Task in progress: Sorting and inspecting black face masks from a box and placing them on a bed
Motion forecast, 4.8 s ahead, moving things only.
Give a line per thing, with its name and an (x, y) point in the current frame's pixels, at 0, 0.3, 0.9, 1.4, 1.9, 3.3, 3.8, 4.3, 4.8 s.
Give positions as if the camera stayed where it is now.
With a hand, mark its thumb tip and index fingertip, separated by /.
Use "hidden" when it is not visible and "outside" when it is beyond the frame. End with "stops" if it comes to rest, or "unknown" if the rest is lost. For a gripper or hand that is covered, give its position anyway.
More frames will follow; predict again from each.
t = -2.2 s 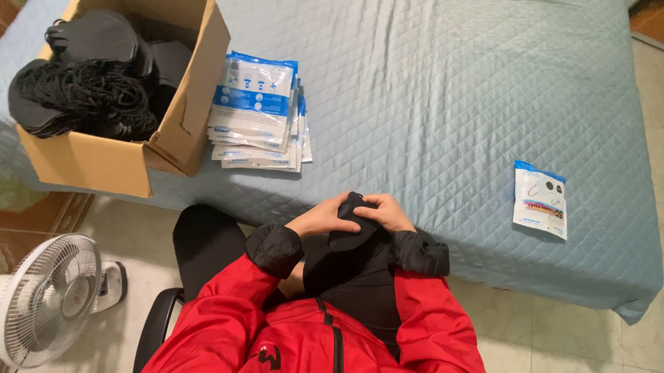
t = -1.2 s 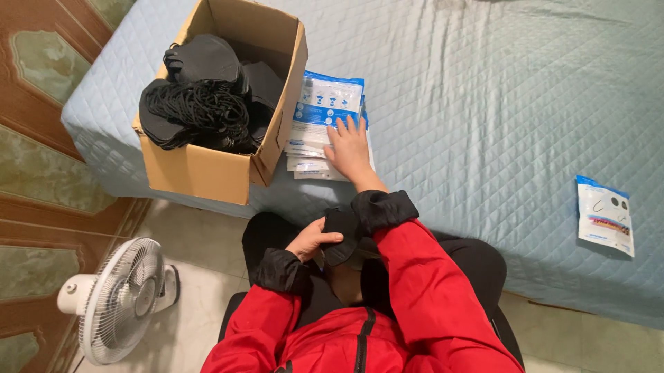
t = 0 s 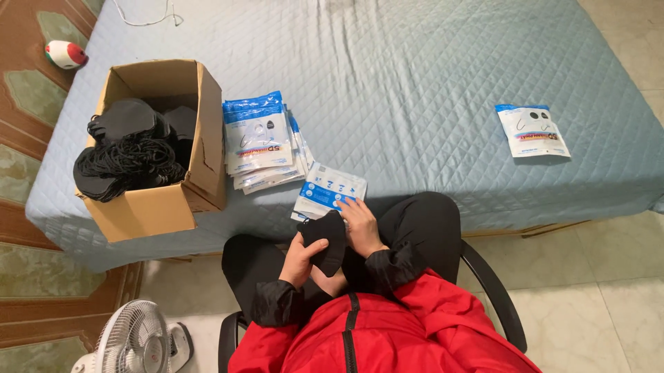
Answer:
small stack of black masks: (326, 241) (324, 244) (325, 247) (324, 249) (319, 250) (334, 223) hidden hidden hidden
white and blue mask pouch: (330, 194) (348, 201) (356, 201) (355, 205) (353, 206) (340, 206) (332, 205) (345, 209) (462, 129)
left hand: (327, 242)/(322, 225) (328, 242)/(316, 222) (325, 243)/(311, 217) (324, 248)/(312, 215) (323, 238)/(308, 217) (338, 236)/(329, 211) (305, 222)/(296, 204) (315, 222)/(307, 210) (304, 225)/(302, 218)
right hand: (334, 218)/(341, 215) (343, 223)/(343, 213) (339, 230)/(346, 235) (338, 229)/(345, 232) (334, 237)/(339, 241) (343, 220)/(347, 221) (352, 203)/(357, 209) (359, 208)/(358, 217) (459, 147)/(457, 150)

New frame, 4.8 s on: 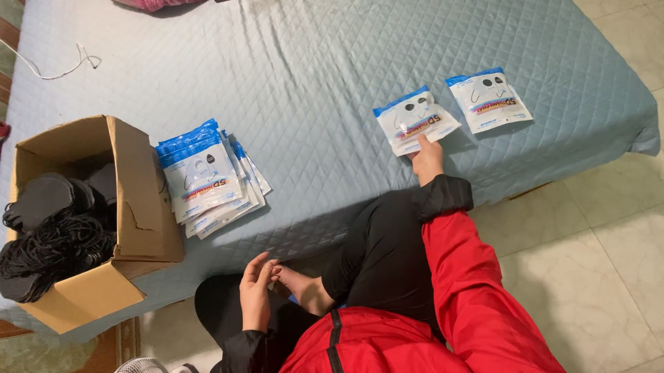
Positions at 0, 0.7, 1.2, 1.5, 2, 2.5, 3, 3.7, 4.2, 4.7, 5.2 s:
white and blue mask pouch: (416, 120) (436, 103) (435, 105) (435, 106) (436, 117) stops
thick stack of black masks: (50, 256) (50, 256) (50, 256) (50, 256) (50, 256) (50, 256) (50, 256) (49, 257) outside (229, 252) (306, 255)
left hand: (270, 263)/(268, 254) (274, 258)/(273, 250) (275, 259)/(275, 250) (273, 259)/(274, 251) (266, 264)/(266, 255) (212, 286)/(208, 273) outside (21, 295)/(13, 295) outside (191, 284)/(173, 263) (281, 280)/(260, 247)
right hand: (421, 135)/(421, 137) (440, 117)/(444, 115) (484, 117)/(465, 124) (481, 114)/(475, 113) (477, 125)/(467, 121) (387, 175)/(394, 158) (338, 208)/(336, 178) (339, 209)/(334, 179) (341, 205)/(336, 179) (307, 241)/(298, 186) (312, 255)/(300, 244)

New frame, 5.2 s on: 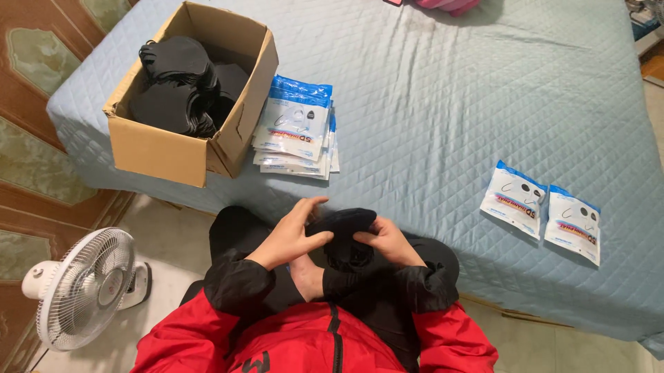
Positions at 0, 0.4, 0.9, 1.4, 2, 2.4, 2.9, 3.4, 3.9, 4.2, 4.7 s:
thick stack of black masks: (344, 233) (335, 222) (394, 209) (398, 201) (404, 202) (411, 199) (430, 191) (420, 195) (413, 196) (407, 196) (429, 198)
single black mask: hidden hidden hidden hidden hidden (440, 164) (403, 159) stops
single black mask: hidden hidden hidden hidden hidden hidden hidden hidden hidden (402, 189) (387, 163)
left hand: (330, 236)/(327, 199) (332, 225)/(331, 206) (379, 225)/(393, 208) (379, 218)/(403, 205) (397, 196)/(392, 175) (396, 180)/(394, 176) (355, 178)/(356, 171) (354, 180)/(356, 173) (358, 175)/(359, 174) (381, 185)/(378, 188) (366, 169)/(364, 164)
right hand: (353, 236)/(348, 221) (368, 222)/(360, 216) (424, 192)/(384, 192) (430, 193)/(399, 189) (425, 190)/(400, 190) (436, 188)/(410, 187) (456, 185)/(435, 180) (433, 192)/(423, 189) (420, 194)/(411, 190) (417, 192)/(408, 189) (437, 190)/(429, 191)

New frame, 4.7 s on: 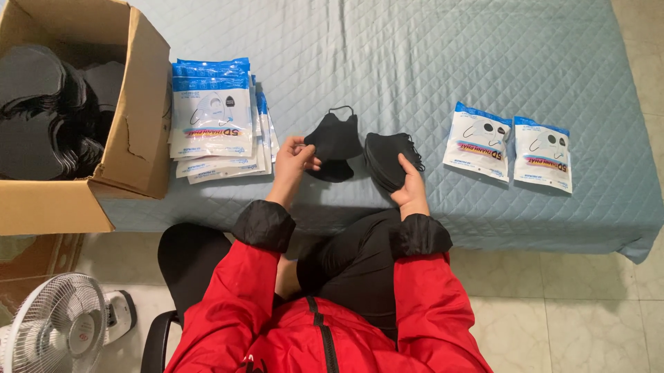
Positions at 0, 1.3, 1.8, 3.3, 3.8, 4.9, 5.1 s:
thick stack of black masks: (392, 160) (367, 162) (359, 165) (365, 161) (382, 151) (369, 159) (368, 157)
single black mask: (334, 137) (322, 161) (322, 161) hidden hidden hidden hidden
single black mask: hidden hidden hidden (349, 152) (328, 159) stops
left hand: (312, 149)/(309, 143) (304, 168)/(306, 156) (308, 171)/(309, 159) (323, 156)/(325, 151) (304, 163)/(305, 155) stops
right hand: (397, 152)/(389, 153) (384, 154)/(373, 154) (375, 158)/(364, 159) (375, 156)/(365, 159) (396, 151)/(383, 153) (380, 157)/(371, 157) (380, 157)/(373, 157)

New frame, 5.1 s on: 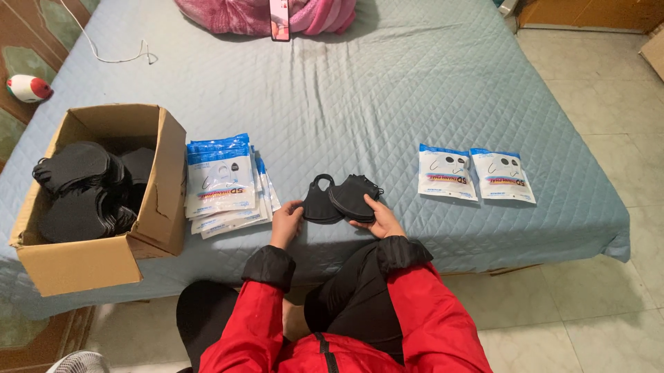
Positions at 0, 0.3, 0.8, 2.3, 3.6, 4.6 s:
thick stack of black masks: (354, 197) (356, 197) (357, 198) (350, 199) (367, 192) (341, 206)
left hand: (302, 209)/(303, 204) (301, 209)/(302, 203) (301, 210)/(301, 205) (328, 202)/(324, 194) (301, 208)/(300, 205) (325, 225)/(307, 192)
right hand: (363, 195)/(358, 197) (365, 195)/(358, 197) (369, 192)/(357, 199) (361, 198)/(353, 201) (379, 187)/(370, 194) (353, 198)/(345, 202)

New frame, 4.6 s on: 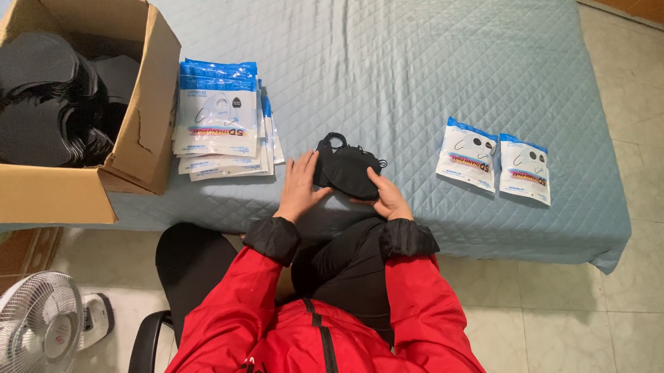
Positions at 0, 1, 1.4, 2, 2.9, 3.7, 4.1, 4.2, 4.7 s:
thick stack of black masks: (353, 172) (361, 168) (357, 169) (363, 168) (381, 159) (380, 160) (377, 160) (375, 160) (358, 167)
single black mask: hidden hidden hidden (367, 160) (331, 154) (332, 160) stops
left hand: (331, 190)/(318, 150) (330, 178)/(319, 154) (338, 175)/(331, 152) (332, 169)/(333, 165) (305, 165)/(306, 157) (304, 168)/(306, 160) (304, 170)/(307, 160) (304, 170)/(307, 161) (323, 166)/(320, 155)
right hand: (368, 167)/(357, 168) (375, 163)/(365, 163) (369, 165)/(361, 165) (375, 163)/(368, 163) (397, 158)/(384, 163) (395, 158)/(383, 164) (394, 158)/(381, 163) (391, 159)/(379, 163) (372, 163)/(365, 163)

